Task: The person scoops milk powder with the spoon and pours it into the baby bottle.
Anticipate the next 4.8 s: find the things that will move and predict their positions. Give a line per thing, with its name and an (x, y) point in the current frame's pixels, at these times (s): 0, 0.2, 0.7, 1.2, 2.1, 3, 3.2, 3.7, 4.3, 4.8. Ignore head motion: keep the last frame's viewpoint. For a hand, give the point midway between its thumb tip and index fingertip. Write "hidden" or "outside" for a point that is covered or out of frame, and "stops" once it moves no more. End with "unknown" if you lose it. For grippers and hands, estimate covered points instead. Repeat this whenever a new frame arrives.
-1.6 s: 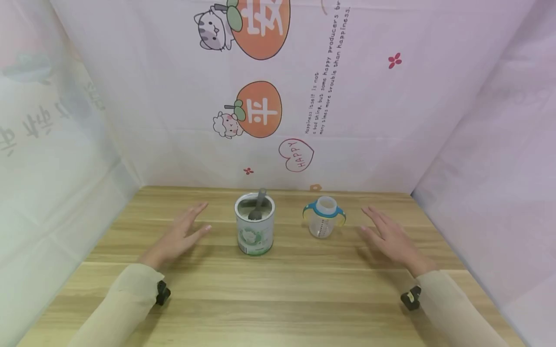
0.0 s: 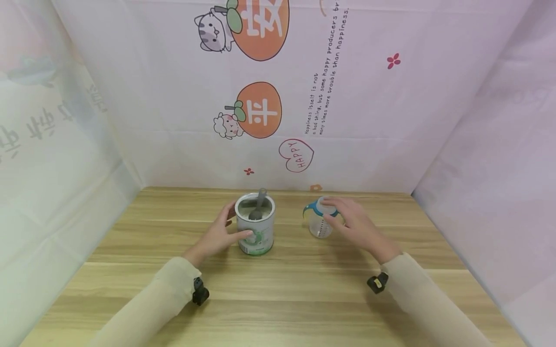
right hand: (329, 210) (324, 209) (308, 207) (292, 202) (266, 194) (268, 205) (268, 205) (266, 202) (263, 207) (263, 212)

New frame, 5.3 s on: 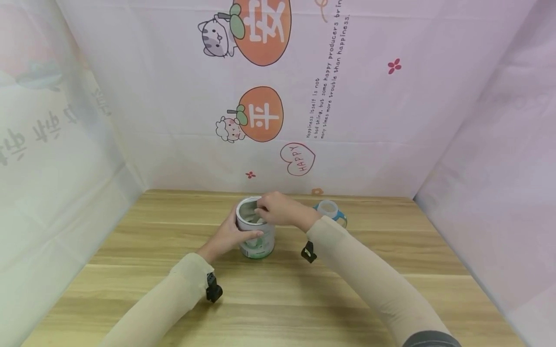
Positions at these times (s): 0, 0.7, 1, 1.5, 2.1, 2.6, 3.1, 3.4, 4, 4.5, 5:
metal measuring spoon: (256, 217) (253, 216) (258, 212) (261, 209) (263, 207) (263, 207) (264, 207) (264, 206) (267, 203) (274, 198) (290, 196)
right hand: (265, 215) (264, 209) (268, 204) (277, 202) (282, 200) (282, 201) (282, 200) (283, 199) (286, 194) (294, 191) (312, 188)

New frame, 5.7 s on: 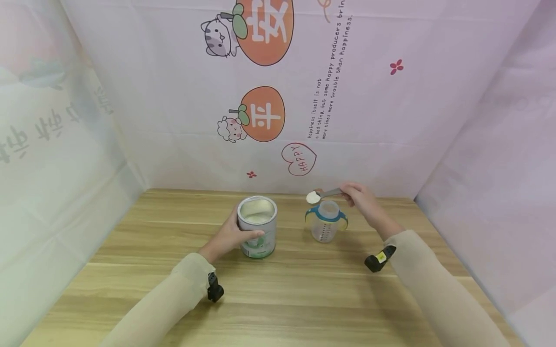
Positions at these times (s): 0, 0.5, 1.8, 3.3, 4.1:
metal measuring spoon: (325, 194) (339, 196) (339, 203) (338, 207) (339, 208)
right hand: (346, 192) (360, 193) (359, 202) (351, 210) (352, 211)

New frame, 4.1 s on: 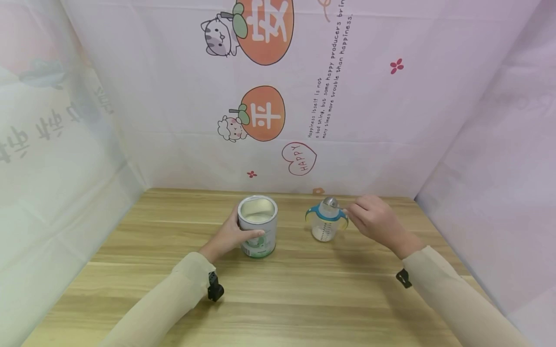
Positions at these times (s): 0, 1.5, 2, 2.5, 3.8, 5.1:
metal measuring spoon: (339, 207) (337, 192) (321, 190) (302, 192) (268, 206) (254, 212)
right hand: (352, 211) (361, 193) (346, 191) (326, 190) (287, 200) (265, 209)

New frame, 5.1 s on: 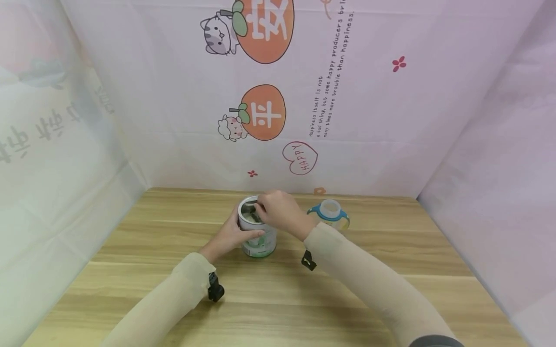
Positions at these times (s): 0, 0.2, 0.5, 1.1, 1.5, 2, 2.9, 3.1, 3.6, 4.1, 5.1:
metal measuring spoon: (255, 212) (253, 213) (252, 216) (254, 214) (259, 211) (264, 206) (268, 207) (269, 207) (269, 207) (267, 208) (276, 199)
right hand: (265, 209) (264, 210) (262, 214) (265, 210) (275, 203) (285, 200) (290, 202) (290, 203) (289, 201) (289, 201) (301, 194)

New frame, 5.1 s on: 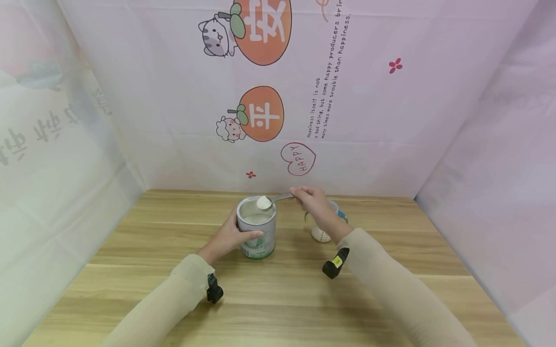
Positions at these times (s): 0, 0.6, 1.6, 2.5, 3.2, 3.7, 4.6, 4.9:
metal measuring spoon: (275, 200) (292, 195) (326, 194) (342, 198) (339, 203) (337, 204) stops
right hand: (299, 195) (315, 191) (350, 192) (364, 198) (361, 200) (357, 203) (348, 210) (348, 211)

